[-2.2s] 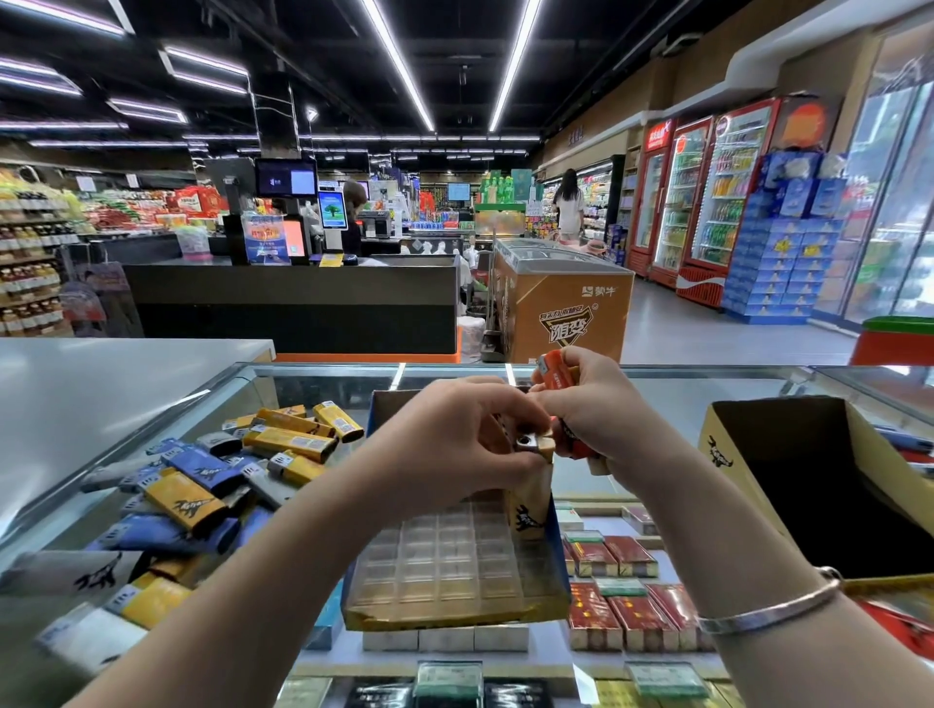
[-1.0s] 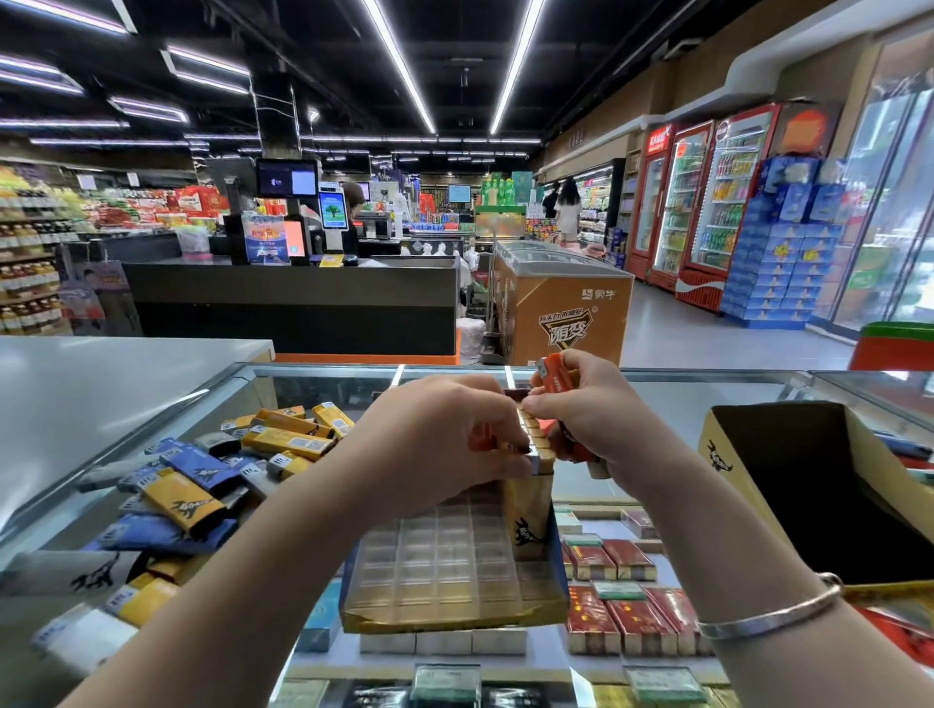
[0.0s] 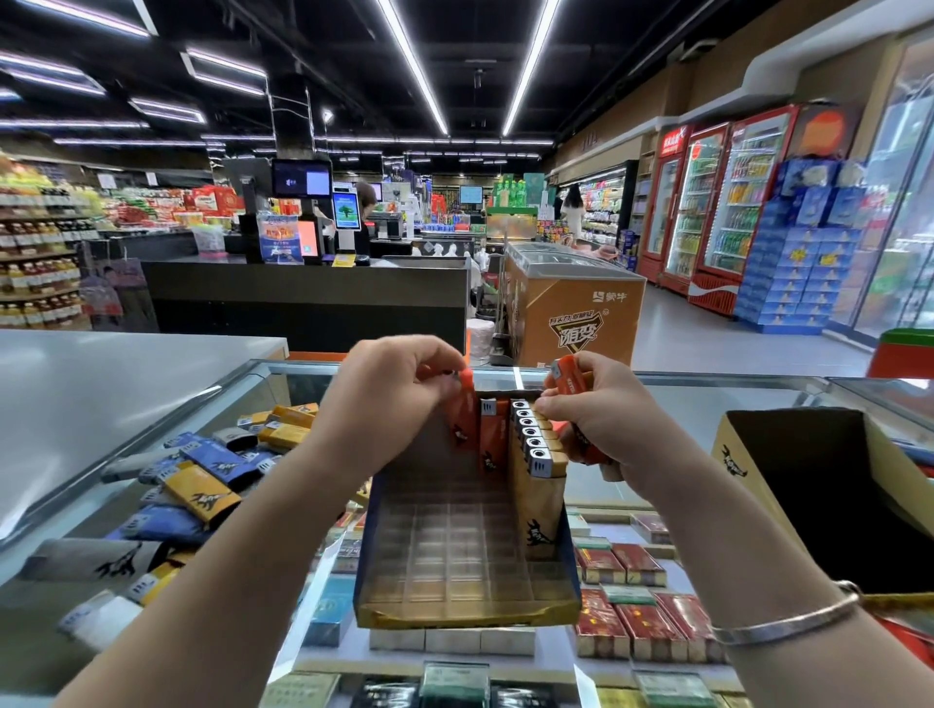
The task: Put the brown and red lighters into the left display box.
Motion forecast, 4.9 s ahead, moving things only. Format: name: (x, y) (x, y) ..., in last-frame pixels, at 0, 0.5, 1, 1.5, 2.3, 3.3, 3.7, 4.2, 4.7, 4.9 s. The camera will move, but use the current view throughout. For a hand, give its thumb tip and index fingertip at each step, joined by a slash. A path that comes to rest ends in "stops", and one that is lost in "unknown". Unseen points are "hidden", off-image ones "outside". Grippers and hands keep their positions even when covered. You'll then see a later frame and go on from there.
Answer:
red lighter: (463, 409) (494, 444) (498, 445) (495, 452) (495, 452) hidden hidden hidden hidden hidden
red lighter: (571, 382) (569, 383) (582, 367) (518, 382) (465, 371) (496, 453) stops
brown lighter: (611, 470) (610, 470) hidden hidden (577, 377) (577, 382) (580, 382) (529, 397) (521, 434) (530, 482)
left hand: (461, 382)/(474, 373) (495, 411)/(503, 399) (516, 398)/(518, 386) (511, 376)/(525, 347) (455, 327)/(452, 325) (508, 430)/(520, 405) (524, 392)/(524, 380) (538, 381)/(543, 378) (535, 442)/(537, 400) (518, 464)/(554, 440)
right hand: (530, 397)/(540, 373) (529, 401)/(540, 369) (540, 374)/(552, 361) (464, 410)/(499, 367) (529, 371)/(532, 385) (534, 376)/(537, 389) (575, 390)/(560, 338) (550, 346)/(541, 343) (527, 398)/(512, 400) (527, 401)/(512, 398)

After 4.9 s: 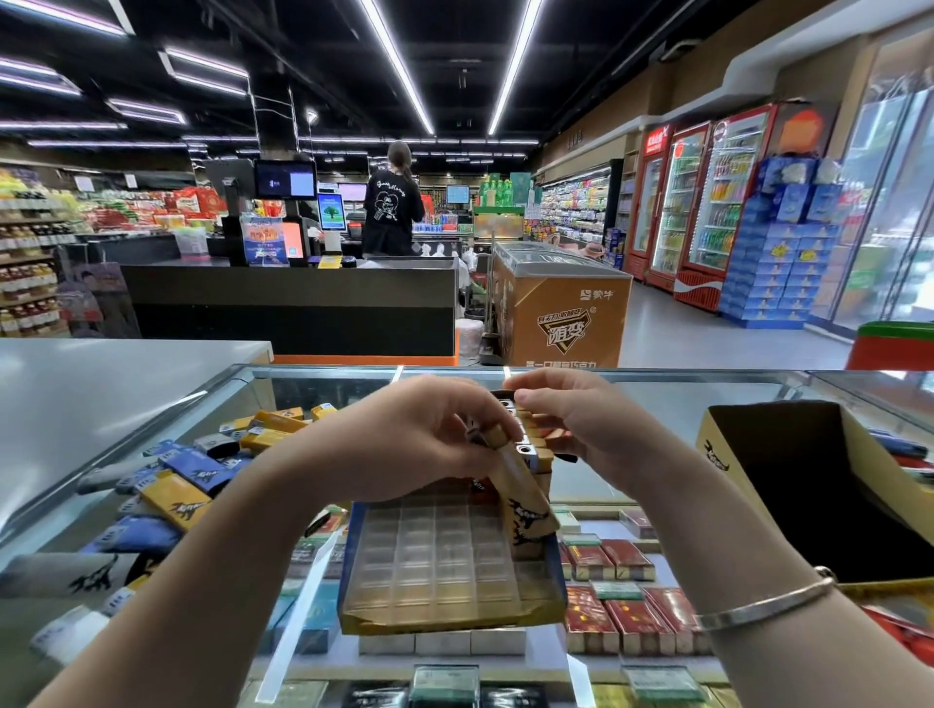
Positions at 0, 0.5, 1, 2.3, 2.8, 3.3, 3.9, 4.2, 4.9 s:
cardboard display box with plastic slot tray: (450, 547) (450, 547) (450, 547) (444, 519) (445, 517) (444, 517) (444, 536) stops
brown lighter: (515, 482) (524, 509) (527, 522) stops
red lighter: hidden hidden hidden hidden hidden (621, 480) (541, 363) (488, 343) (468, 450)
red lighter: hidden hidden hidden hidden hidden hidden (636, 441) (634, 436) (600, 437)
left hand: (502, 465)/(537, 439) (541, 500)/(581, 470) (539, 496)/(567, 474) (389, 404)/(461, 367) (390, 402)/(464, 364) (400, 399)/(466, 366) (521, 397)/(524, 356) (465, 341)/(470, 335) (483, 434)/(474, 427)
right hand: (512, 400)/(497, 398) (510, 399)/(496, 397) (507, 402)/(496, 398) (513, 400)/(531, 391) (519, 455)/(529, 434) (547, 448)/(547, 430) (543, 393)/(520, 353) (550, 371)/(521, 341) (530, 398)/(524, 378)

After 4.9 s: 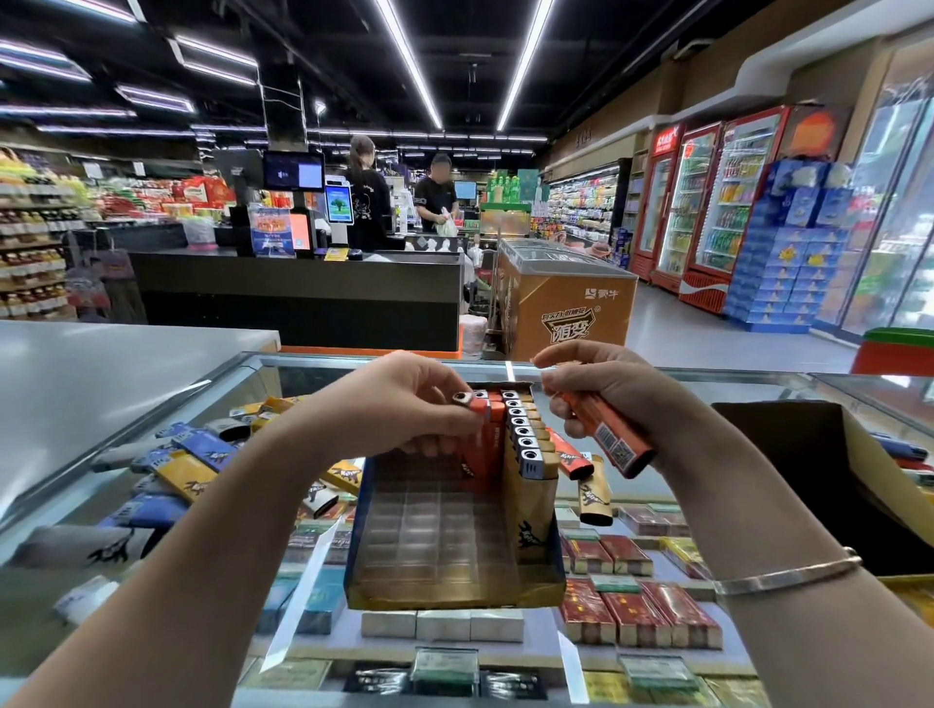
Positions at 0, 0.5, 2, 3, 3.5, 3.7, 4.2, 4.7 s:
red lighter: (476, 438) (486, 451) (486, 464) hidden hidden hidden hidden hidden
red lighter: (604, 429) (599, 429) (510, 390) (473, 455) (485, 457) (488, 457) (488, 471) (488, 471)
red lighter: hidden hidden (575, 421) (584, 424) (585, 424) (586, 425) (584, 392) (500, 371)
left hand: (490, 423)/(481, 417) (497, 426)/(498, 405) (520, 381)/(518, 329) (471, 444)/(485, 422) (488, 438)/(503, 410) (492, 432)/(508, 412) (525, 406)/(523, 413) (510, 386)/(520, 359)
right hand: (537, 390)/(531, 371) (535, 391)/(531, 375) (522, 325)/(517, 336) (533, 346)/(531, 351) (534, 346)/(530, 353) (534, 348)/(530, 354) (582, 332)/(566, 327) (532, 315)/(524, 315)

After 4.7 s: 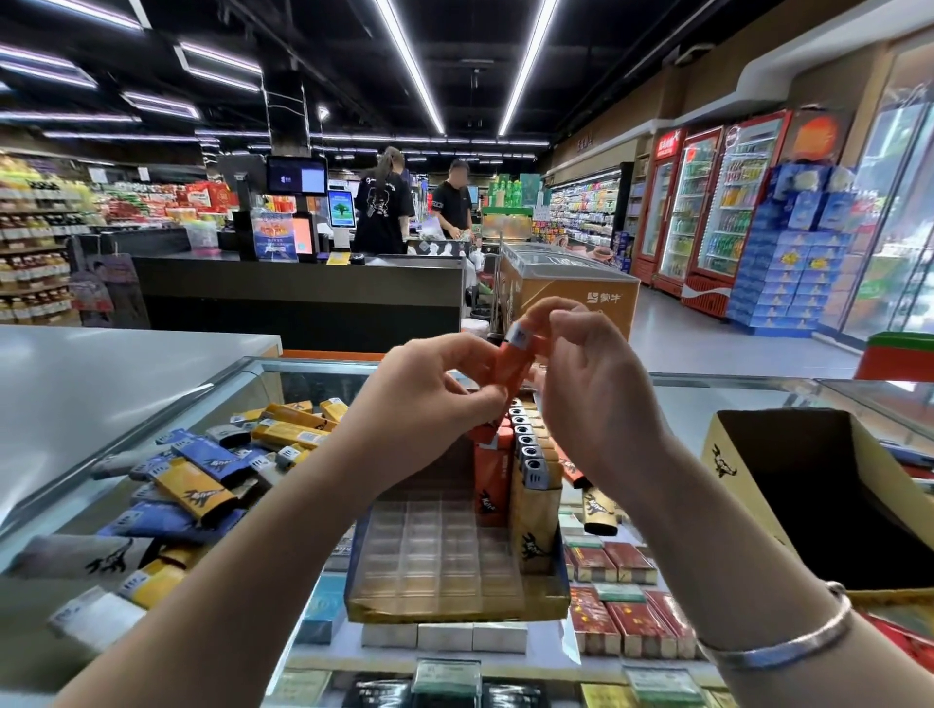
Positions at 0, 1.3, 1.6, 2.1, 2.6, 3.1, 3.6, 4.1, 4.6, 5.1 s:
red lighter: (504, 380) (493, 481) (495, 492) (495, 491) (493, 490) hidden hidden hidden hidden hidden
red lighter: (574, 473) hidden hidden (556, 427) (510, 377) (496, 476) (496, 500) (496, 507) stops
brown lighter: (600, 508) (612, 504) (614, 503) (621, 496) (594, 444) (599, 426) (595, 426) (577, 399) (530, 388) (525, 461)
left hand: (514, 394)/(524, 367) (512, 460)/(503, 437) (512, 467)/(503, 436) (521, 446)/(503, 436) (493, 367)/(502, 335) (507, 443)/(519, 426) (516, 478)/(526, 456) (544, 453)/(521, 463) (552, 393)/(551, 359) (532, 433)/(581, 382)
right hand: (536, 323)/(528, 323) (534, 469)/(576, 444) (531, 482)/(540, 456) (546, 453)/(549, 442) (526, 416)/(513, 403) (546, 344)/(539, 379) (539, 346)/(536, 379) (581, 382)/(553, 345) (535, 362)/(527, 329) (509, 403)/(493, 406)

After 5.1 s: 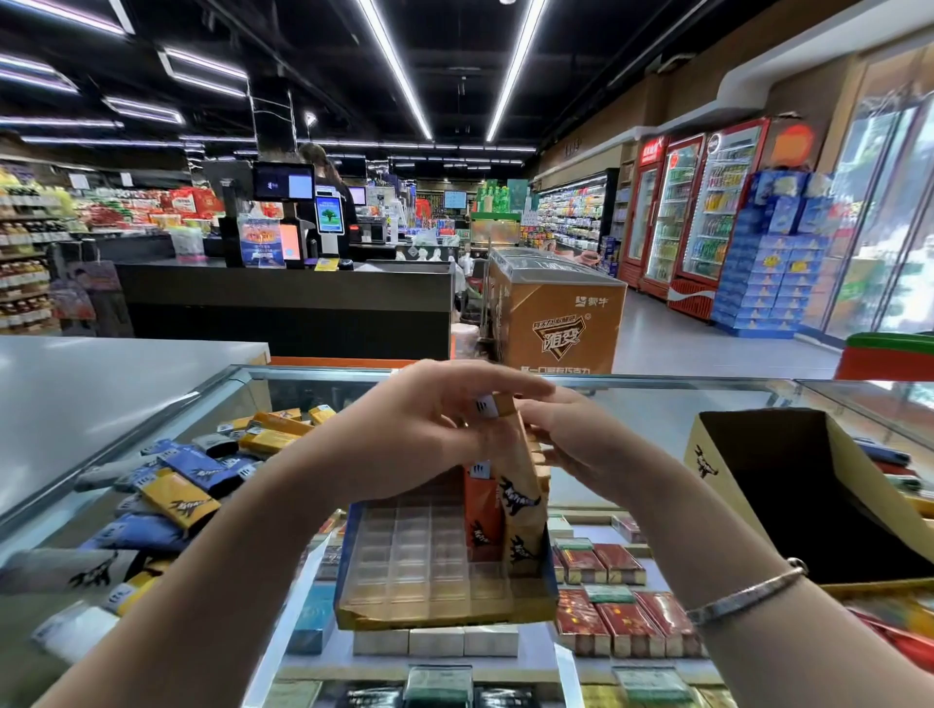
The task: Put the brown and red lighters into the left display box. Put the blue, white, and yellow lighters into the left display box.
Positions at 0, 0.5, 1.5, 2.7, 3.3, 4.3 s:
cardboard display box with plastic slot tray: (442, 545) (458, 563) (465, 570) (511, 508) (501, 533) (493, 535)
brown lighter: (512, 464) (534, 511) (535, 524) (577, 523) stops
left hand: (518, 437)/(565, 386) (550, 504)/(562, 455) (551, 525)/(566, 472) (482, 418)/(459, 360) (310, 469)/(297, 468) (330, 449)/(285, 414)
right hand: (497, 407)/(481, 411) (506, 407)/(496, 409) (504, 417)/(494, 411) (529, 396)/(533, 394) (519, 398)/(523, 396) (521, 396)/(523, 395)

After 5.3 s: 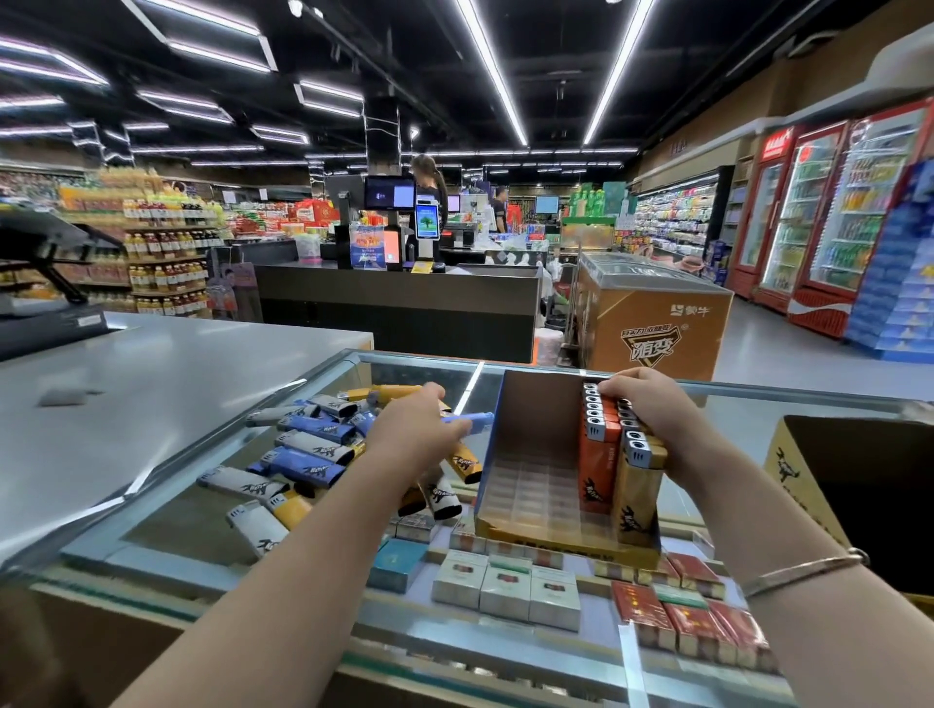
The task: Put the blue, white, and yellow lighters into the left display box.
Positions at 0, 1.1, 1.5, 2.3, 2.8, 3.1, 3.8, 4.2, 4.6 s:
blue lighter: (464, 423) (375, 427) (375, 427) (375, 427) hidden hidden hidden hidden hidden
yellow lighter: hidden hidden hidden hidden (503, 363) (535, 376) (543, 382) (518, 404) (517, 407)
bunch of white and yellow lighters: hidden hidden hidden (462, 446) (478, 365) (500, 376) (471, 406) (470, 410) (471, 414)
left hand: (465, 418)/(446, 397) (388, 462)/(406, 404) (475, 443)/(416, 411) (488, 483)/(471, 418) (524, 374)/(502, 335) (548, 387)/(526, 323) (515, 402)/(494, 366) (507, 415)/(506, 393) (511, 414)/(509, 393)
right hand: (595, 385)/(600, 387) (598, 385)/(599, 387) (597, 385)/(602, 386) (595, 384)/(601, 386) (600, 393)/(600, 392) (597, 325)/(589, 319) (564, 364)/(555, 348) (526, 377)/(514, 373) (528, 372)/(505, 372)

